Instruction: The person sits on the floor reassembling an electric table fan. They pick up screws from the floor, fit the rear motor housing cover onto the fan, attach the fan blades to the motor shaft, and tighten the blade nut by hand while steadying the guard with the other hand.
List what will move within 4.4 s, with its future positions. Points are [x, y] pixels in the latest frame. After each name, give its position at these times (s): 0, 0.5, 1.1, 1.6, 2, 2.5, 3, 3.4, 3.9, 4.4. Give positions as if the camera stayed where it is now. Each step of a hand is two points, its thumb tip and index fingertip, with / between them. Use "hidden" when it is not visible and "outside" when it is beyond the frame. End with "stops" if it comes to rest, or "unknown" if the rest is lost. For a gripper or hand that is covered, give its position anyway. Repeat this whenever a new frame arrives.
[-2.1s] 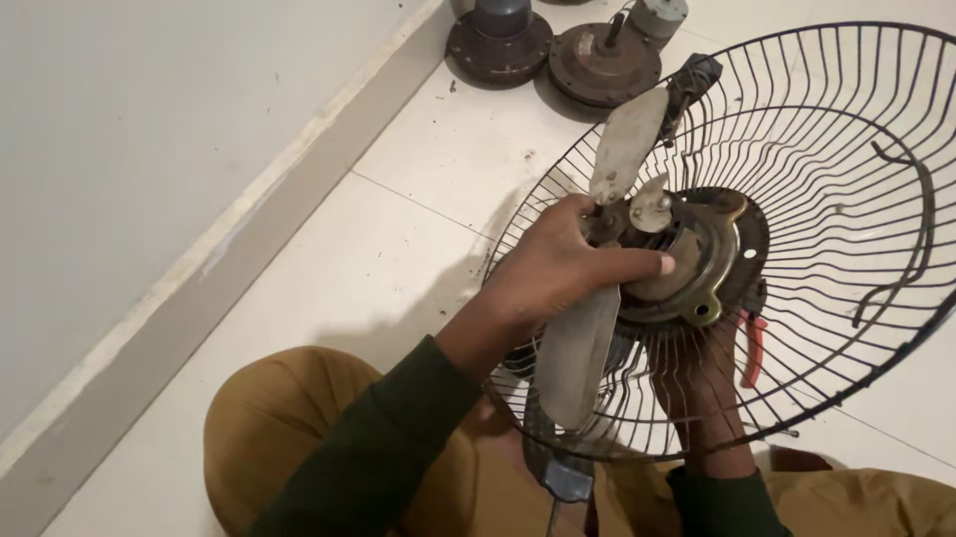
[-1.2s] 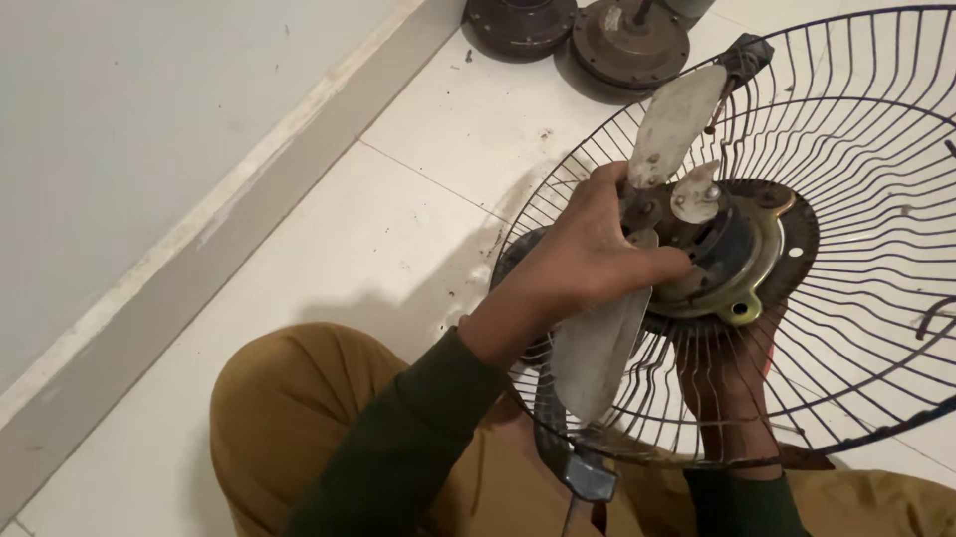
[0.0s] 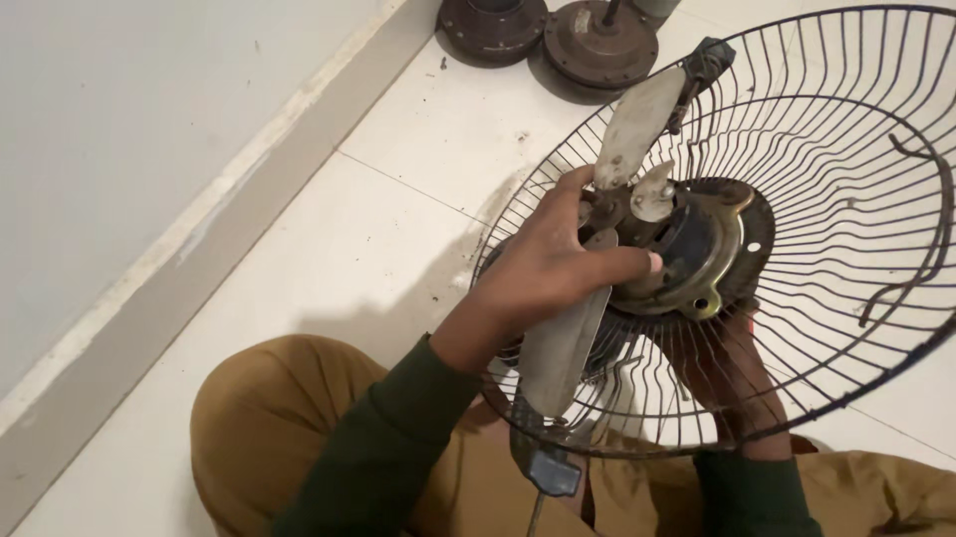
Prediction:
table fan with black wire guard and white blades: [696, 245] [700, 252] [696, 261] [672, 245] [661, 250] [651, 249] [673, 257] [691, 257] [720, 258] [741, 261]
left hand: [647, 266]/[604, 168] [648, 271]/[609, 170] [637, 274]/[604, 177] [602, 241]/[588, 176] [584, 234]/[595, 188] [579, 249]/[603, 200] [594, 269]/[577, 188] [626, 282]/[601, 199] [651, 289]/[637, 211] [686, 295]/[641, 199]
right hand: [758, 286]/[674, 249] [751, 278]/[697, 255] [710, 295]/[679, 273] [694, 226]/[672, 197] [706, 337]/[696, 290] [694, 337]/[690, 284] [704, 269]/[692, 238] [721, 217]/[710, 185] [737, 244]/[725, 212] [719, 295]/[710, 266]

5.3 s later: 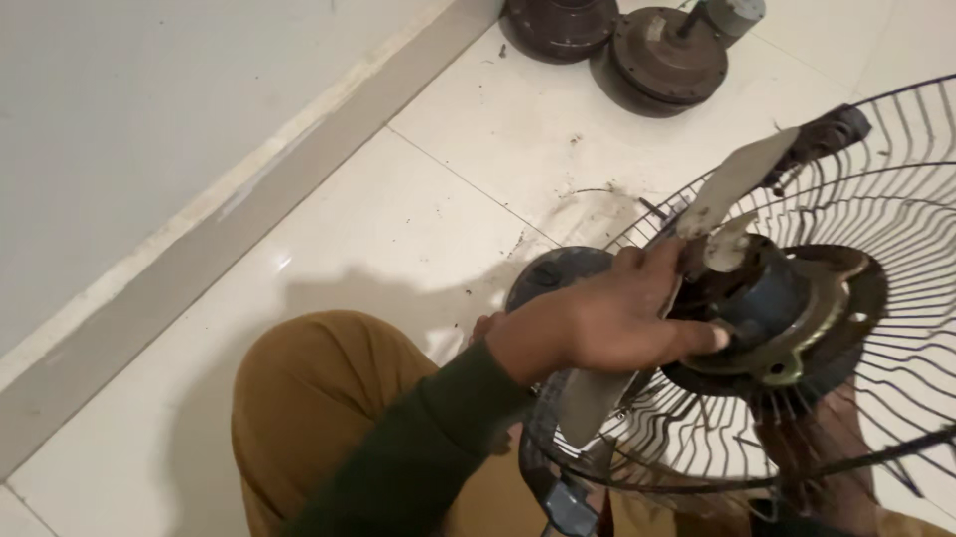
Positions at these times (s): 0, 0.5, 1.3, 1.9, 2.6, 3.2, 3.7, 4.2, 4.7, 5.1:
table fan with black wire guard and white blades: [777, 307] [731, 297] [646, 238] [637, 237] [637, 171] [602, 168] [608, 179] [626, 190] [612, 189] [611, 184]
left hand: [724, 340]/[682, 240] [672, 329]/[700, 225] [423, 135]/[466, 88] [524, 308]/[554, 342] [512, 220]/[612, 196] [497, 226]/[559, 188] [492, 248]/[553, 229] [501, 252]/[575, 247] [484, 237]/[579, 233] [481, 244]/[566, 237]
right hand: [829, 289]/[816, 264] [733, 379]/[760, 265] [622, 337]/[797, 269] [603, 323]/[778, 289] [950, 289]/[930, 227] [578, 300]/[617, 248] [595, 330]/[655, 317] outside [608, 345]/[597, 341] [616, 338]/[608, 333]

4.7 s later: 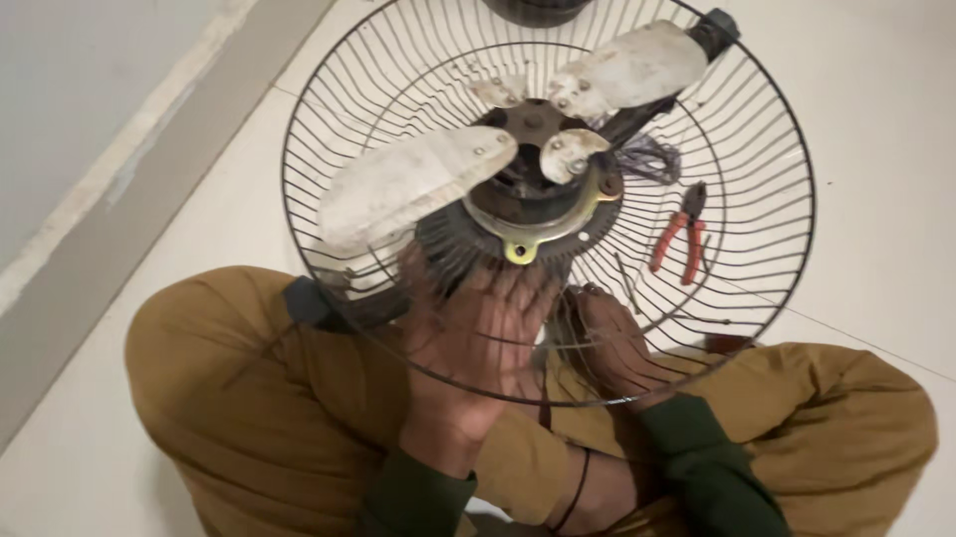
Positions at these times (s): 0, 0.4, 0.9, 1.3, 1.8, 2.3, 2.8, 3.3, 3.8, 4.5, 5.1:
table fan with black wire guard and white blades: [538, 182] [537, 176] [541, 175] [538, 176] [524, 174] [515, 174] stops
left hand: [413, 261]/[516, 232] [414, 267]/[503, 238] [424, 269]/[490, 241] [426, 270]/[482, 232] [447, 276]/[497, 243] [439, 272]/[478, 248] [432, 268]/[481, 229] [437, 265]/[485, 225] [441, 266]/[485, 227] [444, 262]/[484, 229] [447, 270]/[485, 234]
right hand: [578, 319]/[566, 315] [583, 312]/[575, 307] [780, 276]/[779, 259] [595, 194]/[595, 170] [518, 194]/[506, 178] [516, 196]/[499, 170] [506, 191]/[500, 173] [512, 197]/[508, 160] [516, 189]/[509, 152] [527, 190]/[524, 158] [526, 192]/[550, 141]

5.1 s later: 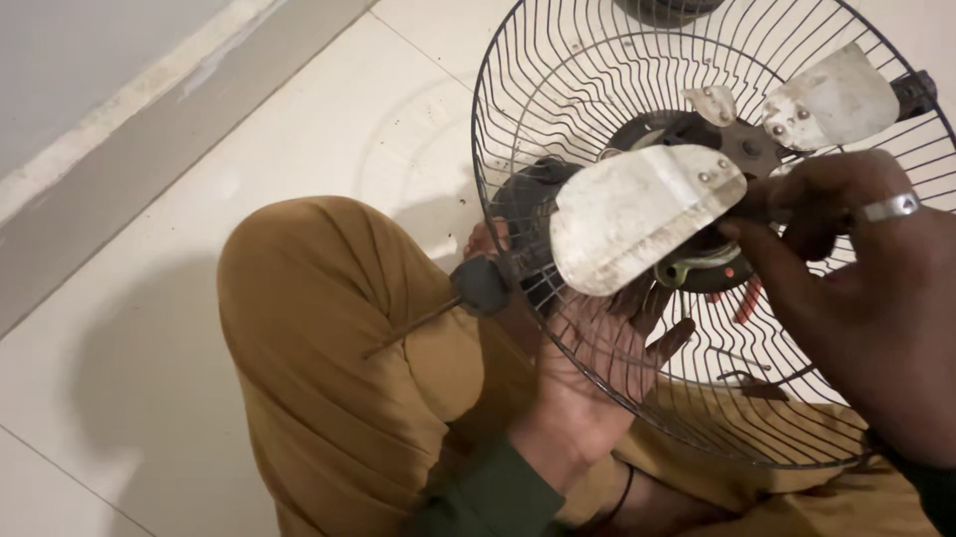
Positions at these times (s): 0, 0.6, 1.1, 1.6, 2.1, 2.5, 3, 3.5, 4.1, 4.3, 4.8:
right hand: [732, 227]/[797, 185] [721, 226]/[780, 176] [719, 234]/[772, 199] [711, 232]/[752, 194] [711, 231]/[757, 188] [728, 228]/[748, 163] [726, 229]/[766, 142] [718, 229]/[799, 140] [726, 228]/[813, 102] [728, 222]/[822, 94] [723, 249]/[775, 157]

